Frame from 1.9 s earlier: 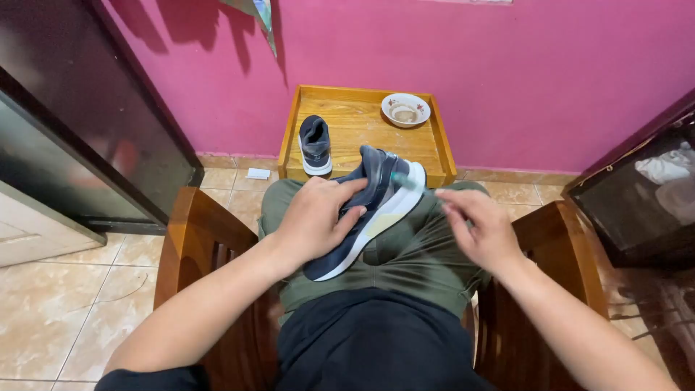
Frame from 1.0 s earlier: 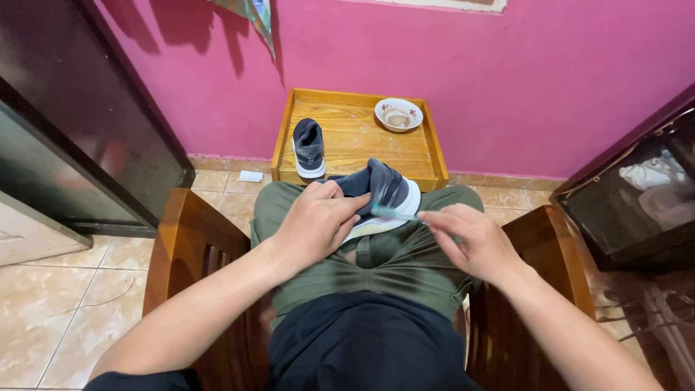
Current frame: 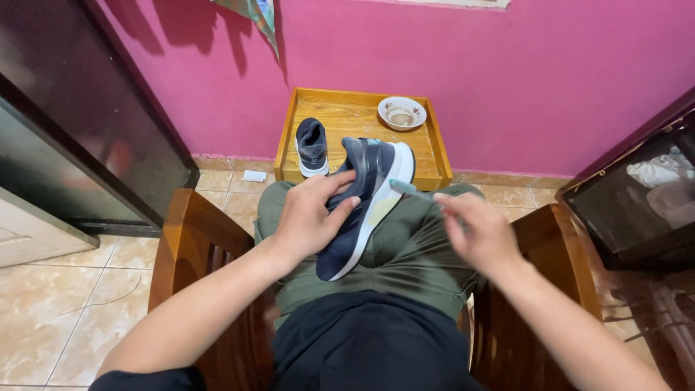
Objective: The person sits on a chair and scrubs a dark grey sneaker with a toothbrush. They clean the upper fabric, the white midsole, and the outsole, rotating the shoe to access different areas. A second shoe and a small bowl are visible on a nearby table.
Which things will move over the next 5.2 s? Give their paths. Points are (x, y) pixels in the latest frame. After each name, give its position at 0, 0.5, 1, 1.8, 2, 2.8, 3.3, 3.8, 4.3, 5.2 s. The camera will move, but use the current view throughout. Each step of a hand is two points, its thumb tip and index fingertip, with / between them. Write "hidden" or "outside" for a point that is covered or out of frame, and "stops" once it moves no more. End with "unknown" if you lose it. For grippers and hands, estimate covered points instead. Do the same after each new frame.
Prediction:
dark grey sneaker with white sole: (365, 203) (366, 183) (375, 195) (381, 207) (381, 212) (375, 220) (375, 223) (381, 223) (391, 220) (382, 217)
green toothbrush: (430, 198) (415, 213) (400, 229) (421, 209) (415, 210) (425, 210) (426, 210) (445, 183) (466, 196) (466, 224)
left hand: (354, 203)/(355, 175) (349, 184)/(339, 156) (359, 190)/(355, 174) (368, 200)/(366, 183) (366, 197)/(370, 184) (368, 211)/(377, 202) (370, 216)/(378, 210) (370, 219)/(377, 218) (371, 227)/(380, 226) (403, 255)/(384, 239)
right hand: (446, 216)/(435, 204) (430, 226)/(419, 214) (416, 243)/(404, 232) (440, 227)/(429, 209) (436, 230)/(422, 213) (445, 220)/(429, 208) (443, 220)/(432, 210) (459, 196)/(449, 184) (417, 247)/(447, 215) (394, 268)/(441, 231)

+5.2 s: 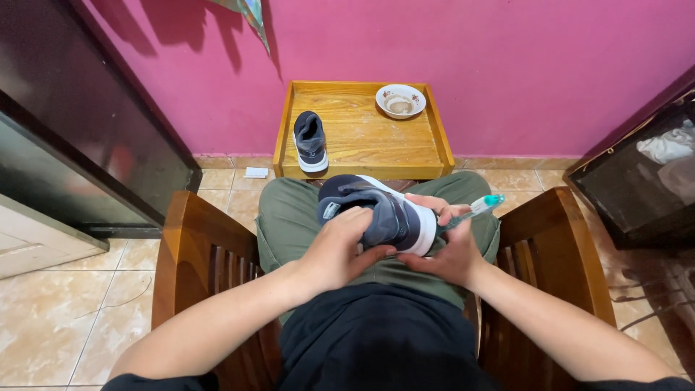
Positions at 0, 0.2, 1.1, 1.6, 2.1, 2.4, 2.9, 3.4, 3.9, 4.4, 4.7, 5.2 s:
dark grey sneaker with white sole: (378, 213) (373, 217) (354, 203) (359, 221) (355, 226) (370, 223) (374, 205) (424, 180) (424, 182) (372, 148) (376, 158) (378, 152)
green toothbrush: (465, 215) (457, 210) (435, 196) (409, 213) (420, 203) (419, 218) (462, 174) (478, 179) (488, 175) (458, 166) (421, 175) (395, 196)
left hand: (400, 251)/(380, 235) (394, 240)/(364, 225) (371, 225)/(342, 216) (383, 246)/(356, 219) (377, 254)/(357, 227) (384, 258)/(362, 230) (398, 254)/(384, 229) (401, 266)/(388, 231) (407, 261)/(359, 183) (358, 202)/(319, 157) (367, 202)/(327, 161) (365, 204)/(325, 159)
right hand: (394, 263)/(440, 224) (396, 257)/(439, 216) (448, 198)/(443, 191) (423, 212)/(418, 205) (438, 202)/(432, 195) (437, 215)/(431, 212) (465, 182)/(450, 200) (459, 206)/(444, 178) (423, 235)/(434, 196) (467, 183)/(448, 183) (433, 204)/(427, 181) (419, 219)/(404, 201)

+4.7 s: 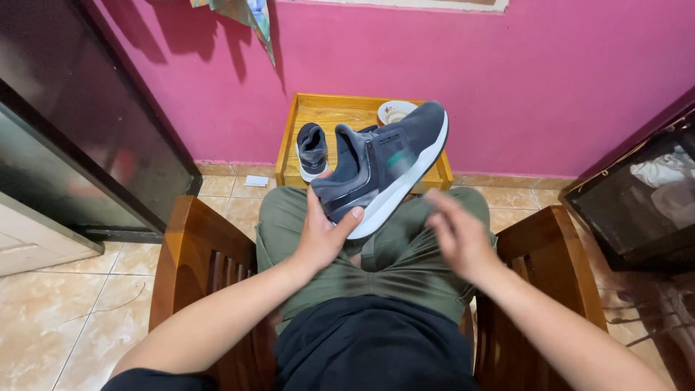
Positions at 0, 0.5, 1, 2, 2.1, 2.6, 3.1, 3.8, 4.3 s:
dark grey sneaker with white sole: (380, 171) (383, 166) (389, 176) (368, 158) (369, 160) (374, 160) (383, 150) (395, 159) (391, 159)
green toothbrush: (424, 189) (398, 208) (409, 202) (448, 171) (413, 199) (428, 183) (417, 206) (429, 206) (441, 190)
left hand: (370, 213)/(332, 173) (368, 215)/(331, 170) (367, 219)/(337, 170) (351, 197)/(319, 162) (351, 199)/(317, 164) (352, 204)/(321, 163) (356, 220)/(317, 161) (363, 227)/(325, 166) (360, 225)/(323, 163)
right hand: (434, 218)/(429, 195) (420, 232)/(406, 214) (426, 227)/(416, 202) (457, 201)/(453, 173) (430, 223)/(418, 205) (441, 212)/(436, 186) (427, 230)/(422, 207) (429, 240)/(434, 203) (440, 224)/(448, 190)

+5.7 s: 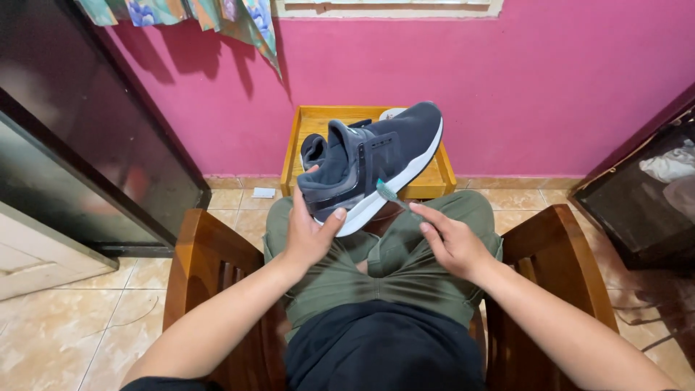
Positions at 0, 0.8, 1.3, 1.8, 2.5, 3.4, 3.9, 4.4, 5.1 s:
dark grey sneaker with white sole: (372, 165) (370, 159) (376, 160) (387, 175) (388, 178) (386, 186) (383, 185) (383, 188) (377, 173)
green toothbrush: (408, 207) (432, 191) (439, 187) (443, 185) (451, 179) (433, 191) (436, 184) (457, 161) (452, 171)
left hand: (349, 210)/(317, 166) (340, 211)/(306, 168) (348, 227)/(308, 168) (346, 251)/(328, 186) (344, 255)/(330, 191) (342, 256)/(340, 197) (342, 250)/(343, 196) (338, 255)/(347, 204) (337, 208)/(365, 228)
right hand: (425, 227)/(412, 207) (448, 215)/(439, 191) (452, 215)/(444, 188) (456, 214)/(450, 196) (460, 206)/(457, 184) (449, 210)/(434, 193) (455, 208)/(442, 190) (472, 191)/(464, 169) (464, 192)/(458, 169)

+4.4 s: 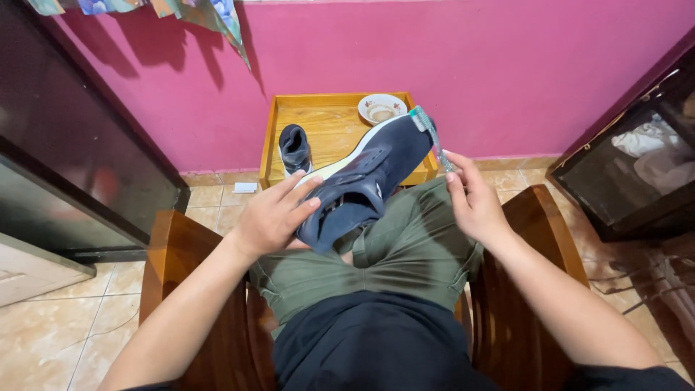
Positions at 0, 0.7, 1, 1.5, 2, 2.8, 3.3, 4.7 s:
dark grey sneaker with white sole: (362, 179) (355, 163) (356, 164) (358, 173) (365, 182) stops
green toothbrush: (438, 147) (433, 157) (448, 152) (424, 167) (434, 170) (440, 156) (447, 156) (433, 167)
left hand: (318, 251)/(324, 198) (314, 202)/(344, 222) (315, 198)/(349, 222) (322, 206)/(353, 224) (323, 213)/(353, 232) stops
right hand: (453, 177)/(445, 154) (445, 179)/(439, 155) (458, 174)/(456, 154) (437, 183)/(432, 169) (440, 180)/(437, 164) (448, 177)/(443, 159) (457, 174)/(452, 160) (440, 181)/(433, 166)

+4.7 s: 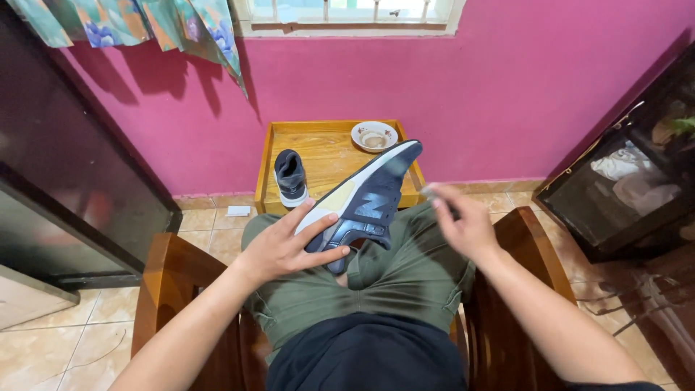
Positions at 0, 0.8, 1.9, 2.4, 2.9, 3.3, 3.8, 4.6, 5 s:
green toothbrush: (424, 189) (416, 196) (416, 196) (412, 194) (435, 170) (407, 194) (418, 184) (432, 174) (444, 167)
right hand: (430, 202)/(423, 188) (427, 206)/(420, 193) (422, 210)/(415, 198) (426, 207)/(418, 195) (442, 194)/(438, 177) (424, 211)/(418, 197) (433, 204)/(427, 190) (437, 194)/(432, 180) (447, 190)/(441, 176)

